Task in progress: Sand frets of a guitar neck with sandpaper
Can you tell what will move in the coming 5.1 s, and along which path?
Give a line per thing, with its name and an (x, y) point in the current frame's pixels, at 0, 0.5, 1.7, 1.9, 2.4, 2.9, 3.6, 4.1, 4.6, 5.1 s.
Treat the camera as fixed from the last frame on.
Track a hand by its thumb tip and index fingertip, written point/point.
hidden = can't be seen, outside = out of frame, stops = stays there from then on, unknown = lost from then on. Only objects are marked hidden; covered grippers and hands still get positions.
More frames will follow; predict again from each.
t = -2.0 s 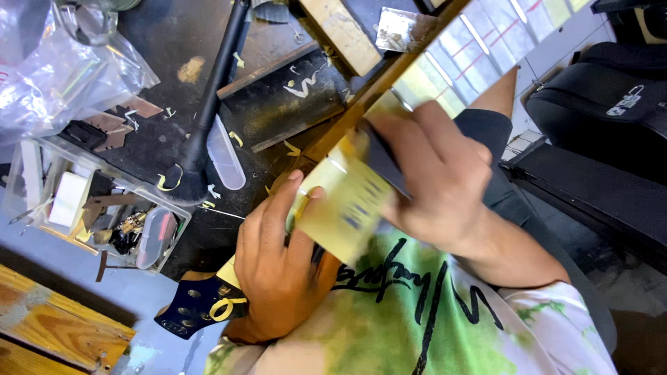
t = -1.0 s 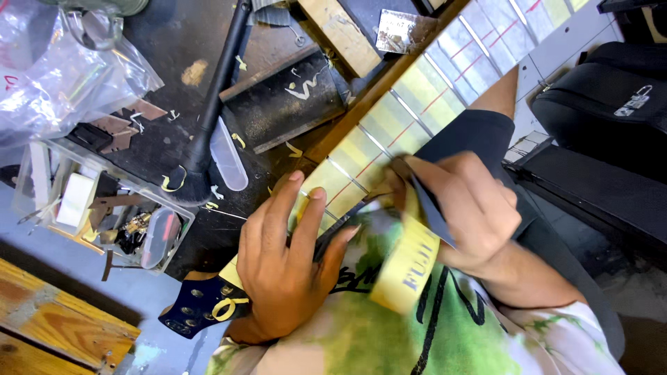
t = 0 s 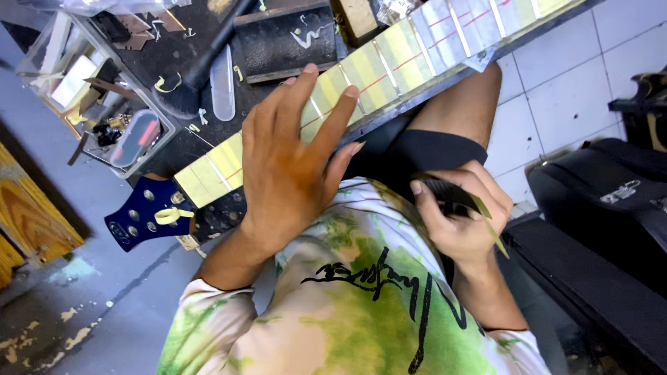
folded sandpaper strip with yellow backing: (464, 200) (495, 215) (558, 199) (544, 196) (511, 198) (517, 204) (501, 230) (507, 227) (495, 227) (481, 234)
left hand: (360, 138)/(352, 94) (391, 159)/(383, 153) (480, 198)/(489, 175) (467, 196)/(471, 187) (458, 221)/(460, 166) (453, 194)/(449, 183) (438, 200)/(433, 192) (455, 189)/(452, 188) (442, 198)/(443, 187) (422, 206)/(420, 193)
right hand: (420, 174)/(426, 180) (433, 190)/(446, 180) (469, 179)/(480, 165) (461, 186)/(465, 169) (463, 189)/(468, 173) (465, 197)/(467, 180) (456, 214)/(468, 198) (465, 200)/(475, 186) (434, 202)/(455, 186) (430, 214)/(439, 194)

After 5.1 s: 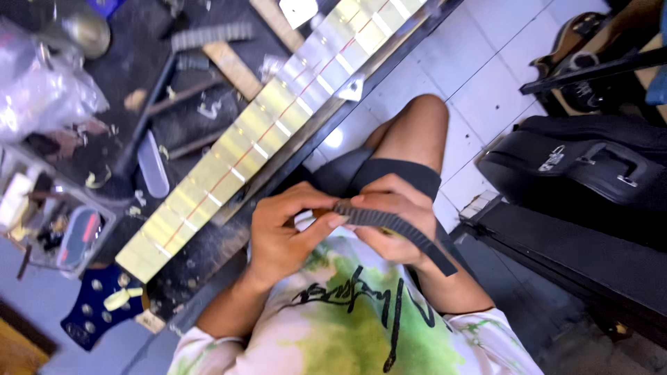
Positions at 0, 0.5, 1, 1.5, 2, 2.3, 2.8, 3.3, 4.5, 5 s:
folded sandpaper strip with yellow backing: (396, 225) (388, 216) (388, 216) (388, 212) (392, 219) (398, 221) (404, 215) (404, 221) (395, 203) (388, 186)
left hand: (341, 216)/(336, 206) (333, 209)/(334, 200) (333, 206)/(333, 202) (335, 203)/(333, 197) (334, 215)/(333, 206) (343, 217)/(340, 207) (352, 214)/(350, 203) (360, 220)/(354, 208) (347, 220)/(340, 208) (354, 207)/(333, 186)
right hand: (350, 221)/(351, 201) (339, 217)/(343, 197) (339, 216)/(342, 194) (337, 213)/(343, 189) (341, 216)/(345, 197) (348, 221)/(352, 199) (354, 214)/(359, 193) (362, 220)/(367, 197) (353, 223)/(345, 199) (355, 194)/(353, 184)

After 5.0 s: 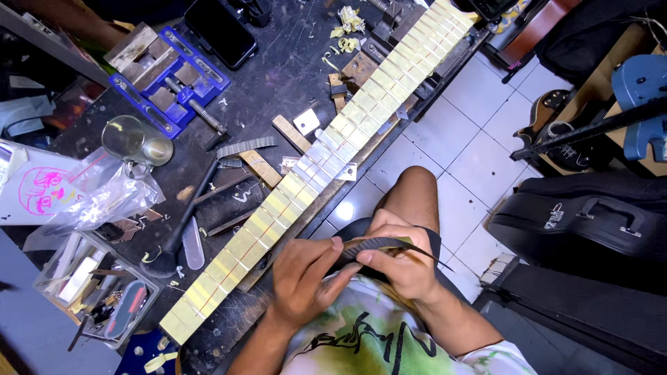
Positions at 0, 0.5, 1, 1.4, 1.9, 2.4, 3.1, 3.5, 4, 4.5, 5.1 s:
folded sandpaper strip with yellow backing: (384, 244) (371, 242) (362, 245) (342, 284) (336, 289) (335, 294) (316, 309) (323, 295) (287, 284) (265, 282) (329, 284)
left hand: (358, 263)/(339, 246) (344, 257)/(325, 244) (344, 258)/(324, 247) (320, 261)/(320, 254) (312, 266)/(318, 258) (306, 266)/(316, 268) (290, 279)/(293, 285) (293, 303)/(279, 282) (254, 299)/(246, 288) (236, 303)/(225, 292) (239, 279)/(220, 260)
right hand: (358, 253)/(356, 245) (350, 253)/(343, 242) (341, 250)/(339, 241) (326, 270)/(325, 253) (328, 268)/(321, 256) (316, 287)/(313, 256) (296, 295)/(295, 275) (281, 296)/(279, 277) (253, 300)/(256, 278) (229, 295)/(237, 280) (301, 268)/(305, 260)

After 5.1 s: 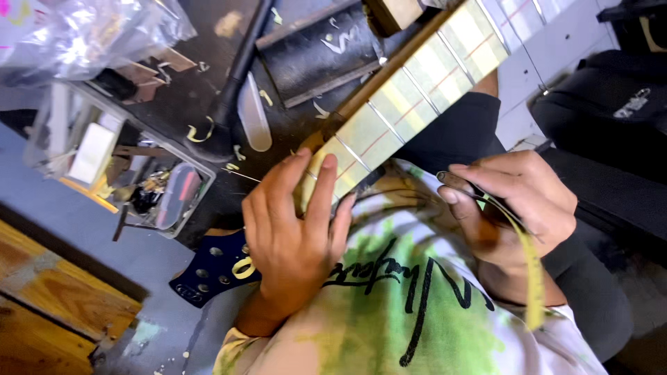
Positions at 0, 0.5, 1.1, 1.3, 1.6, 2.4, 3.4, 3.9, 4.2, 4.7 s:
folded sandpaper strip with yellow backing: (500, 213) (481, 202) (468, 186) (464, 186) (448, 189) (420, 182) (444, 193) (421, 191) (392, 172) (422, 197)
left hand: (352, 188)/(330, 162) (347, 192)/(309, 149) (341, 195)/(309, 151) stops
right hand: (441, 180)/(456, 172) (422, 163)/(439, 155) (411, 150)/(425, 141) (411, 154)/(424, 143) (404, 147)/(413, 137) (377, 135)/(398, 118) (416, 151)/(416, 141) (388, 138)/(399, 122) (368, 115)/(387, 99) (397, 150)/(407, 129)

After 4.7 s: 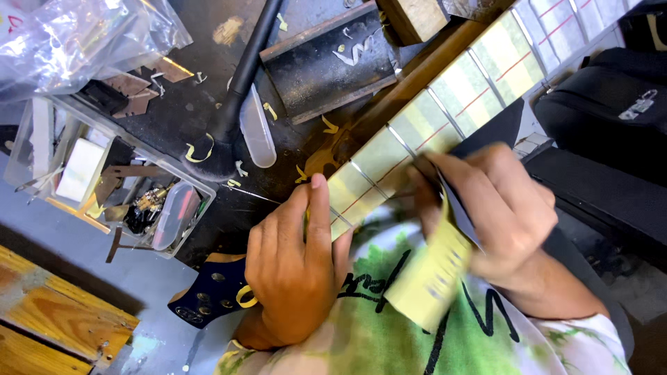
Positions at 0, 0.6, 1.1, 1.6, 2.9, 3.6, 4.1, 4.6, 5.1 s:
folded sandpaper strip with yellow backing: (443, 234) (434, 229) (450, 237) (445, 233) (459, 227) (476, 230) (522, 267) (546, 310) (576, 319)
left hand: (352, 234)/(319, 180) (353, 232)/(319, 180) (351, 236)/(317, 181) (350, 236)/(317, 178) (347, 230)/(314, 178) (359, 233)/(320, 177) (422, 273)/(399, 251) (445, 296)/(458, 290) (500, 341)/(487, 309)
right hand: (416, 181)/(426, 156) (408, 172)/(427, 148) (419, 197)/(430, 164) (425, 194)/(432, 171) (415, 203)/(424, 161) (452, 200)/(450, 194) (459, 256)/(466, 239) (483, 321)/(477, 326) (500, 326)/(503, 317)

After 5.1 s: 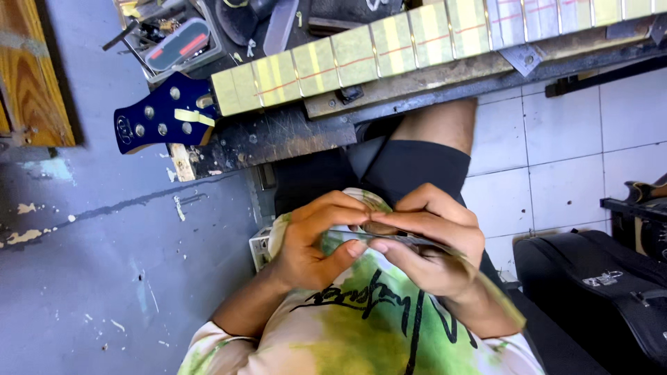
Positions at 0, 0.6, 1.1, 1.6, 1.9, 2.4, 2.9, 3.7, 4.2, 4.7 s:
folded sandpaper strip with yellow backing: (438, 248) (376, 219) (359, 208) (360, 209) (364, 205) (373, 197) (375, 193) (375, 213) (377, 225) (381, 205)
left hand: (365, 241)/(371, 220) (324, 209)/(335, 205) (315, 181)/(323, 186) (319, 179)/(321, 184) (322, 173)/(321, 172) (332, 165)/(326, 152) (290, 120)/(325, 140) (306, 155)/(337, 156) (316, 161)/(342, 170) (330, 142)/(341, 145)
right hand: (372, 231)/(379, 220) (320, 237)/(329, 194) (309, 187)/(309, 166) (323, 183)/(315, 167) (320, 177)/(321, 160) (326, 166)/(330, 149) (325, 150)/(332, 136) (334, 183)/(340, 164) (339, 197)/(343, 168) (345, 192)/(352, 168)

